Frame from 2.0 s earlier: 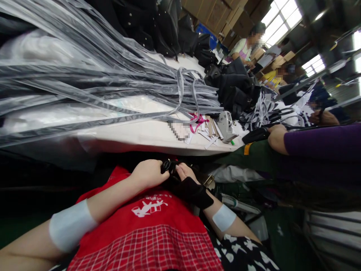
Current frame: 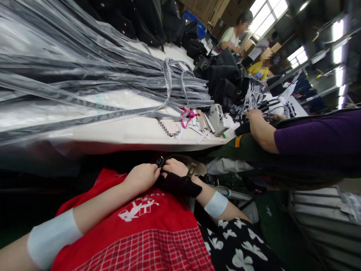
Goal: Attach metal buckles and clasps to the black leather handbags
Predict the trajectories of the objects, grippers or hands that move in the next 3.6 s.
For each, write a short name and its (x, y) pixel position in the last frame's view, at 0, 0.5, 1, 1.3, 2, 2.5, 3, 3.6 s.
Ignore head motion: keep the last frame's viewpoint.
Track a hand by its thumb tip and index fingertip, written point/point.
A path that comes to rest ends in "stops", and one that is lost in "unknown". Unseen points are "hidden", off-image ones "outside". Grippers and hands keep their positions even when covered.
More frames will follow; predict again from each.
black leather handbag: (178, 184) (178, 177) (171, 183) (171, 182) (172, 184) (171, 183) (171, 181) (175, 188)
left hand: (160, 168)/(155, 175) (158, 165)/(150, 174) (181, 163)/(174, 165) (181, 161)/(174, 163) (178, 166)/(172, 163) (181, 161)/(176, 165) (179, 162)/(175, 162) (182, 170)/(179, 173)
right hand: (162, 173)/(162, 173) (189, 159)/(183, 164) (178, 170)/(180, 177) (178, 170)/(178, 176) (178, 169)/(178, 169) (177, 169)/(180, 174) (178, 170)/(179, 173) (181, 169)/(181, 173)

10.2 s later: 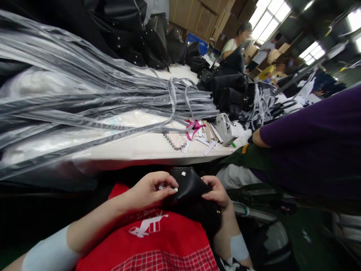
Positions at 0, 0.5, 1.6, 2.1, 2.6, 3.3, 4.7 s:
black leather handbag: (192, 192) (193, 186) hidden (192, 191) (199, 186) (197, 184) (194, 183)
left hand: (175, 191)/(174, 191) (181, 175)/(177, 181) unknown

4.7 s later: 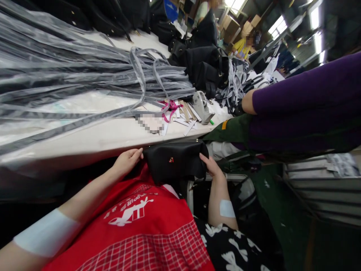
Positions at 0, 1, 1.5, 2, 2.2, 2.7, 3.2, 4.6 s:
black leather handbag: (175, 162) (168, 167) (171, 173) (171, 186) (170, 183) (169, 186) (165, 185) (164, 184)
left hand: (144, 150)/(141, 159) (150, 157)/(145, 164) (170, 163)/(159, 167) (161, 161)/(144, 162) (148, 169)/(136, 166) (143, 174)/(134, 170) (137, 172)/(128, 170) (140, 175)/(133, 172)
right hand: (200, 155)/(198, 154) (203, 149)/(197, 154) (168, 185)/(163, 181) unknown

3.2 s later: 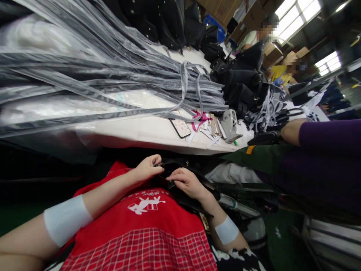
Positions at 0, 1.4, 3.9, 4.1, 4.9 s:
right hand: (174, 182)/(167, 181) (171, 177)/(172, 176) (189, 186)/(185, 180) (219, 191)/(217, 187) unknown

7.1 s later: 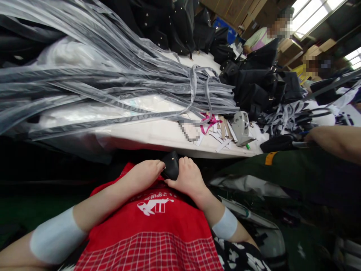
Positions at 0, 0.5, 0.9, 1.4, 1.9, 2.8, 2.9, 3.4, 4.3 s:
black leather handbag: (171, 168) (174, 165) (174, 165) (191, 178) (195, 178) (191, 172) (196, 181) (186, 172) (188, 169)
left hand: (159, 171)/(161, 172) (164, 167)/(165, 168) (164, 166)/(164, 169) (172, 162)/(171, 162) (192, 171)/(186, 176) (226, 192)/(221, 191) (218, 172)/(213, 173) (181, 183)/(177, 186) (189, 182)/(187, 185)
right hand: (166, 180)/(178, 167) (168, 179)/(181, 164) (169, 179)/(181, 163) (206, 176)/(200, 169) (221, 185)/(211, 178) (221, 182)/(213, 180) (216, 186)/(214, 176) (198, 189)/(204, 167) (201, 183)/(205, 165)

